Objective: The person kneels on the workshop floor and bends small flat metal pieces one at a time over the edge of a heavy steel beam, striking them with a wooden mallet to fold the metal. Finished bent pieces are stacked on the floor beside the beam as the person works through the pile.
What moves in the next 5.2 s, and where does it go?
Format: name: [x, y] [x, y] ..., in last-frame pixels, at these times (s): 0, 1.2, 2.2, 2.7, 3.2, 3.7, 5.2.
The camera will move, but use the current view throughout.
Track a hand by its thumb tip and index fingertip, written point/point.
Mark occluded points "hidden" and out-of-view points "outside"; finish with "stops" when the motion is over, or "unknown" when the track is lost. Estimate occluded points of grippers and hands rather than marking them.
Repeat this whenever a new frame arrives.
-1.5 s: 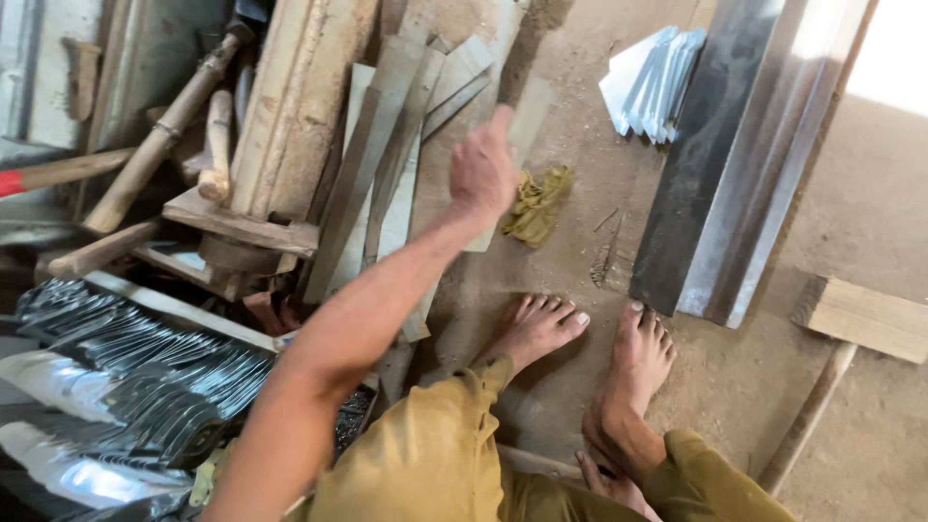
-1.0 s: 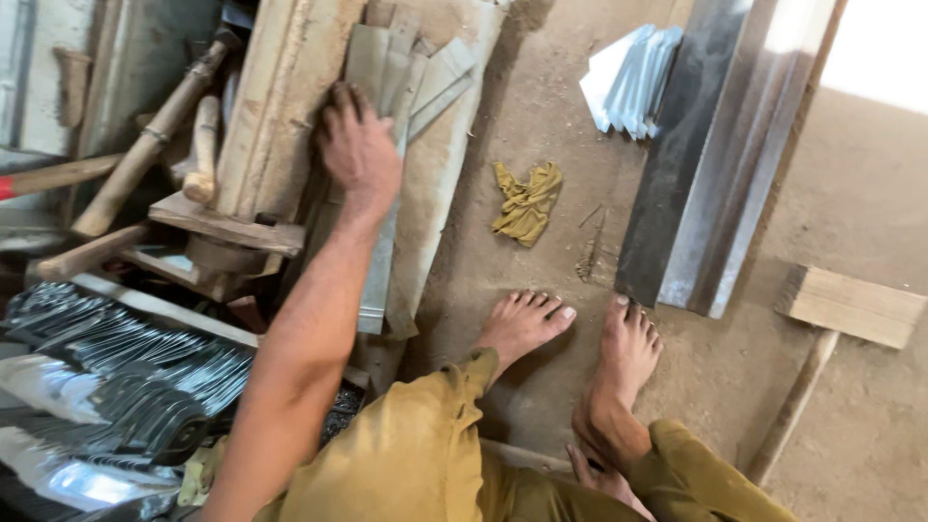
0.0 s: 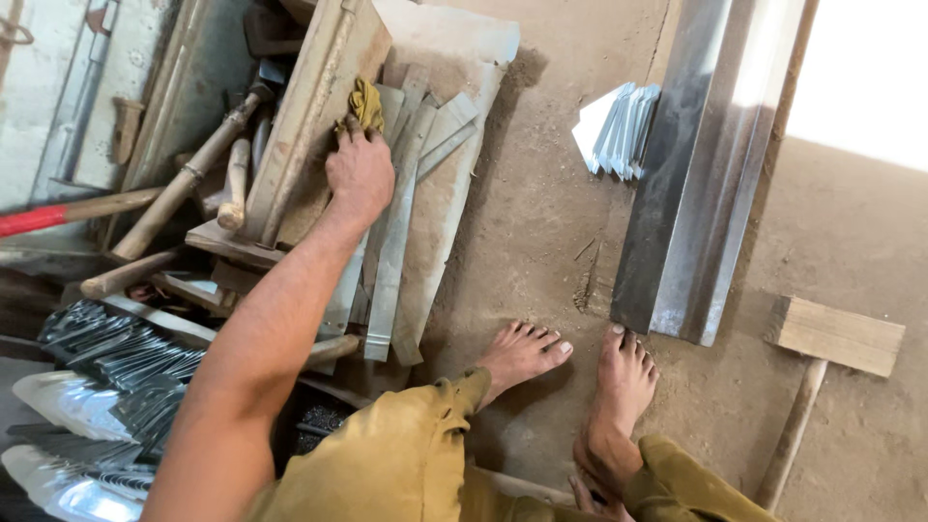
crumpled yellow rag: [362, 110] [363, 142] stops
wooden mallet: [828, 352] [828, 352] [761, 349] [713, 319] [858, 408] [747, 319] [764, 346]
triangular metal piece: hidden [594, 116] [680, 211] [680, 216] [684, 217] [684, 216] [686, 183]
left hand: [381, 140]/[372, 117] [580, 146]/[567, 122] [650, 243]/[663, 234] [652, 247]/[663, 236] [652, 249]/[663, 238] [653, 247]/[664, 237] [604, 216]/[596, 194]
right hand: [616, 337]/[621, 322] [627, 359]/[640, 337] [713, 435]/[701, 441] [713, 421]/[706, 444] [735, 425]/[717, 436] [706, 412]/[703, 427] [713, 418]/[694, 443]

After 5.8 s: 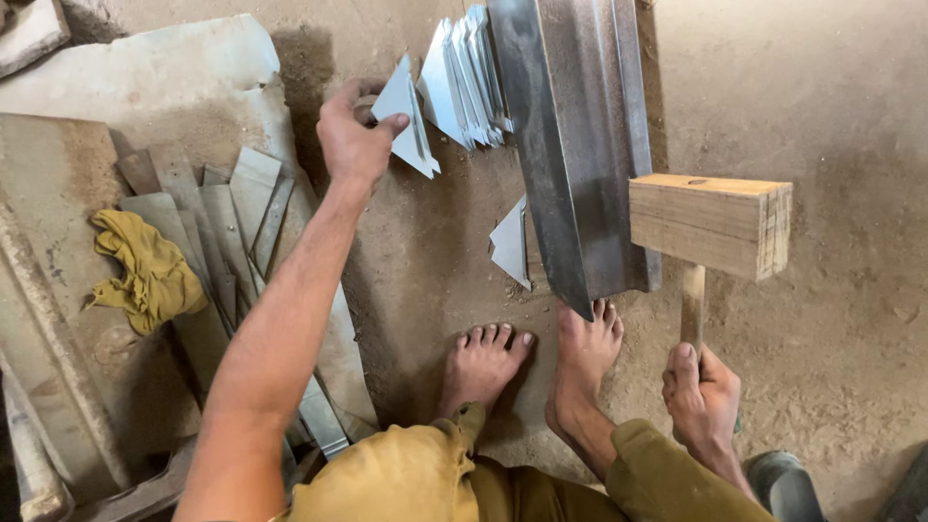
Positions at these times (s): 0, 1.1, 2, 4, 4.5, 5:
wooden mallet: [705, 241] [676, 215] [697, 226] [696, 201] [728, 199] [838, 312]
triangular metal piece: [399, 113] [541, 184] [560, 190] hidden hidden hidden
triangular metal piece: [410, 122] [395, 112] [395, 112] [447, 114] [554, 175] [556, 175]
triangular metal piece: [418, 125] [404, 106] stops
left hand: [410, 108]/[388, 69] [536, 190]/[541, 171] [551, 196]/[555, 176] [450, 135]/[442, 109] [545, 188]/[550, 168] [548, 188]/[554, 169]
right hand: [684, 344]/[670, 368] [667, 334]/[660, 361] [679, 350]/[679, 364] [673, 315]/[663, 340] [694, 320]/[673, 346] [700, 351]/[687, 353]

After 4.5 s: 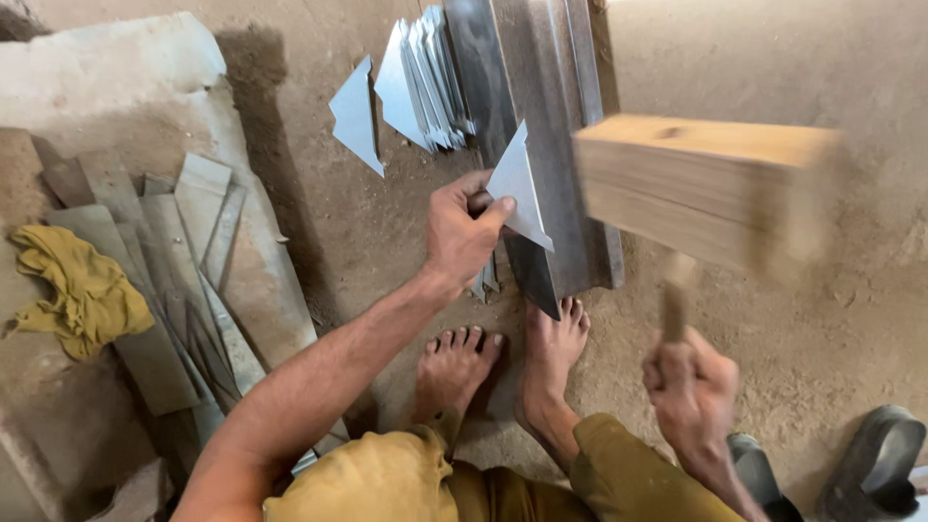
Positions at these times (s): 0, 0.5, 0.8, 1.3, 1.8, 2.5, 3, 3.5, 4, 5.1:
wooden mallet: [699, 209] [816, 328] [788, 285] [665, 175] [696, 208] [656, 213] [812, 325] [646, 208] [675, 247] [614, 111]
triangular metal piece: [518, 187] [520, 188] [521, 187] [519, 188] [463, 250] [463, 250] hidden hidden hidden hidden
triangular metal piece: [355, 116] [355, 116] [355, 116] [355, 116] [355, 116] [477, 181] [519, 190] [520, 189] [521, 189] [457, 263]
left hand: [509, 199]/[514, 178] [513, 200]/[518, 178] [512, 203]/[518, 182] [514, 201]/[518, 183] [455, 211]/[438, 164] [475, 188]/[478, 168] [513, 194]/[520, 174] [513, 197]/[517, 174] [513, 196]/[519, 177] [429, 108]/[361, 61]
right hand: [670, 338]/[649, 365] [678, 370]/[664, 372] [670, 359]/[659, 363] [642, 324]/[640, 339] [661, 325]/[649, 356] [643, 331]/[634, 361] [705, 388]/[680, 378] [637, 335]/[639, 355] [627, 328]/[633, 341] [599, 231]/[594, 265]

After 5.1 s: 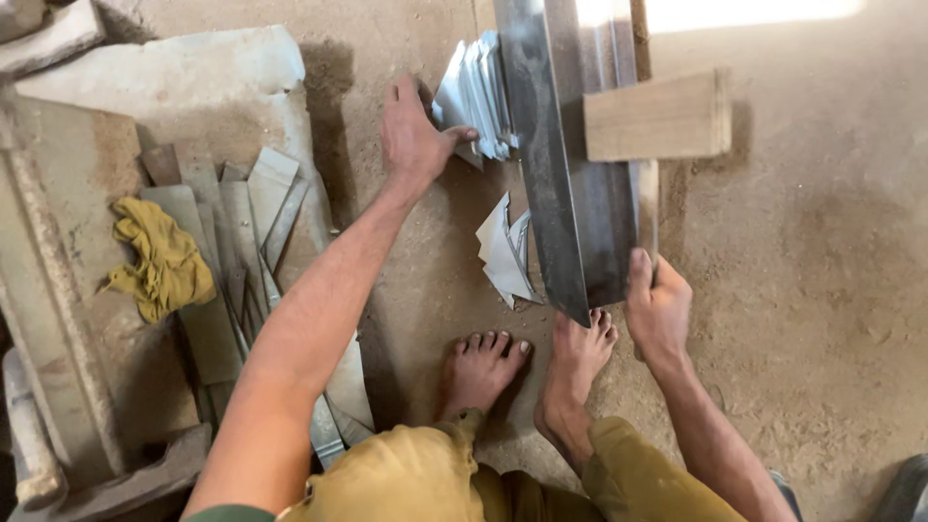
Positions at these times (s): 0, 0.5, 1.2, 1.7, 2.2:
wooden mallet: [655, 133] [631, 111] [634, 121] stops
small bunch of triangular metal pieces: [451, 104] [448, 104] [410, 141] [399, 146] [396, 145]
left hand: [488, 121]/[432, 77] [467, 121]/[432, 90] [392, 127]/[383, 114] [411, 162]/[359, 112] [377, 148]/[364, 112]
right hand: [635, 243]/[628, 276] [617, 231]/[620, 251] stops

